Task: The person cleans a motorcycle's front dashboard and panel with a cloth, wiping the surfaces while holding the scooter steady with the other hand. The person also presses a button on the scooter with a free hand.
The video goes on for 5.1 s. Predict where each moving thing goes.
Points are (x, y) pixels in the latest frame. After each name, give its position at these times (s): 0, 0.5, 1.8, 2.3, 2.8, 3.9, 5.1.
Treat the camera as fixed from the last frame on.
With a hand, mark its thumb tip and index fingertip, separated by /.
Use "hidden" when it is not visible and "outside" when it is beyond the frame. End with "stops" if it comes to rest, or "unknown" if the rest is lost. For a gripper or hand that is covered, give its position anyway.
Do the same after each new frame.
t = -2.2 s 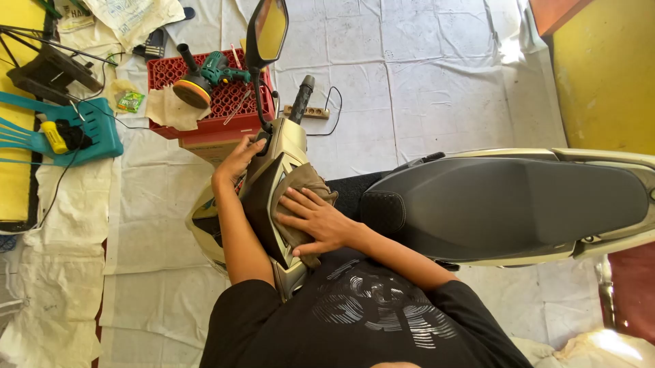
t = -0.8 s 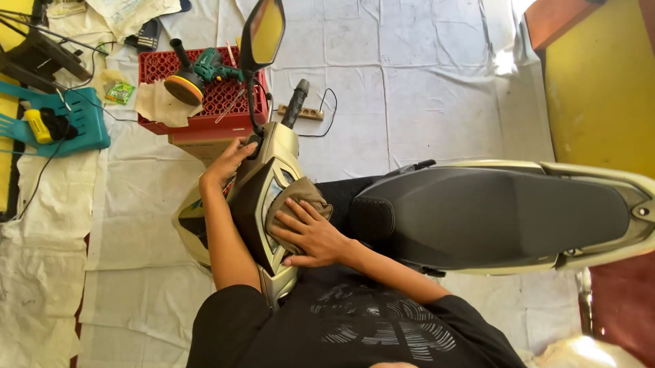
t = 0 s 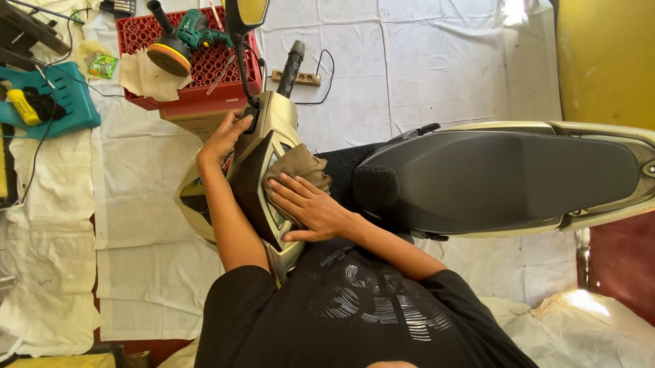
left hand: (249, 117)/(249, 114) (252, 118)/(252, 117) (251, 117)/(251, 117) (250, 118)/(249, 117) (250, 119)/(250, 118) (243, 113)/(247, 117) (122, 212)/(117, 218)
right hand: (285, 239)/(274, 190) (287, 235)/(278, 191) (284, 235)/(270, 199) (287, 238)/(272, 210) (281, 227)/(270, 195) (294, 245)/(279, 209) (284, 224)/(273, 186)

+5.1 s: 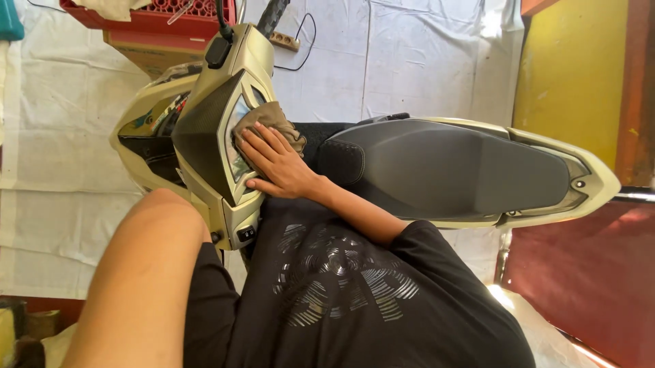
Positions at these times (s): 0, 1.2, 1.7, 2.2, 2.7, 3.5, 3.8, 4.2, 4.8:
brown wiping cloth: (267, 128) (259, 128) (257, 129) (262, 121) (255, 118) (261, 132) (264, 125) (260, 127) (259, 121)
left hand: (44, 126)/(35, 133) (200, 32)/(198, 29) (198, 26)/(200, 28) (200, 28)/(201, 29) (199, 24)/(201, 18) (204, 31)/(204, 27) (213, 41)/(205, 25) (204, 39)/(203, 27) (202, 31)/(190, 37)
right hand: (248, 184)/(243, 139) (234, 193)/(222, 149) (235, 204)/(215, 159) (240, 196)/(219, 155) (230, 192)/(210, 145) (238, 209)/(219, 164) (239, 198)/(220, 152) (240, 203)/(222, 159) (232, 190)/(219, 142)

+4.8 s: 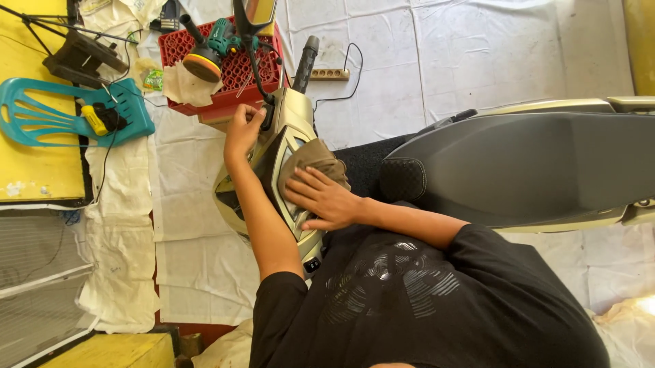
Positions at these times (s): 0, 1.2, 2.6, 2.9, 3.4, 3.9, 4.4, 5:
right hand: (302, 227)/(286, 191) (302, 217)/(287, 190) (296, 229)/(284, 211) (299, 237)/(289, 222) (294, 224)/(284, 201) (289, 209)/(280, 184) (295, 234)/(283, 210) (288, 210)/(282, 172)

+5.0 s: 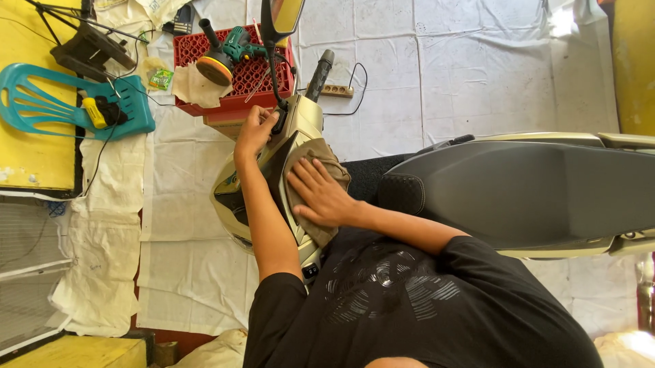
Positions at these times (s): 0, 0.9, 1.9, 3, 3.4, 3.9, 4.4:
left hand: (277, 114)/(269, 120) (277, 115)/(269, 120) (276, 116)/(268, 122) (275, 109)/(270, 119) (271, 104)/(273, 108) (282, 114)/(278, 110) (285, 112)/(279, 108)
right hand: (293, 209)/(290, 172) (297, 234)/(288, 194) (299, 243)/(288, 202) (297, 229)/(291, 193) (299, 227)/(292, 188) (298, 224)/(291, 186) (302, 222)/(294, 183)

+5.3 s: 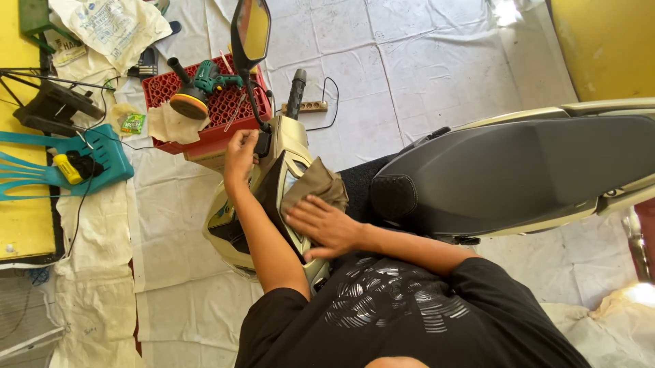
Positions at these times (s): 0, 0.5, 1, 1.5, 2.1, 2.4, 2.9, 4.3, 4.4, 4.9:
brown wiping cloth: (315, 190) (322, 183) (320, 187) (326, 178) (321, 187) (323, 184) (322, 180) (329, 170) (327, 170) (326, 182)
left hand: (256, 133)/(258, 136) (251, 132)/(258, 137) (244, 138)/(253, 149) (237, 132)/(246, 144) (241, 130)/(246, 143) (223, 111)/(224, 123) outside (277, 91)/(279, 84) (278, 91)/(277, 82) (272, 100)/(257, 91)
right hand: (306, 257)/(288, 215) (307, 241)/(299, 198) (312, 244)/(297, 208) (315, 227)/(298, 189) (315, 252)/(293, 218) (313, 238)/(298, 200) (318, 231)/(301, 194) (324, 217)/(308, 185) (324, 220)/(309, 185) (326, 238)/(304, 212)

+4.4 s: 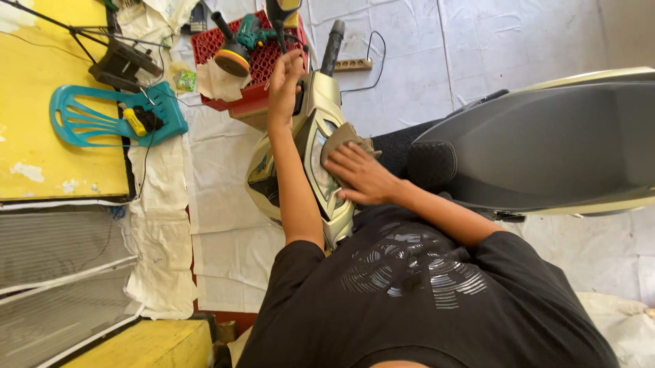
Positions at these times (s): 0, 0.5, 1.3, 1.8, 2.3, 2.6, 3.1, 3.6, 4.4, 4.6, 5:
left hand: (298, 61)/(301, 52) (297, 71)/(284, 61) (294, 75)/(288, 77) (300, 82)/(294, 85) (293, 78)/(285, 79) (286, 75)/(282, 74) (293, 72)/(288, 69) (293, 66)/(289, 68) (297, 65)/(295, 70) stops
right hand: (338, 194)/(326, 159) (339, 213)/(320, 186) (334, 188)/(322, 155) (336, 201)/(322, 166) (340, 206)/(327, 176) (336, 208)/(319, 177) (334, 189)/(326, 154) (332, 195)/(318, 160) (337, 190)/(327, 153) (336, 199)/(320, 164) (335, 190)/(322, 157)

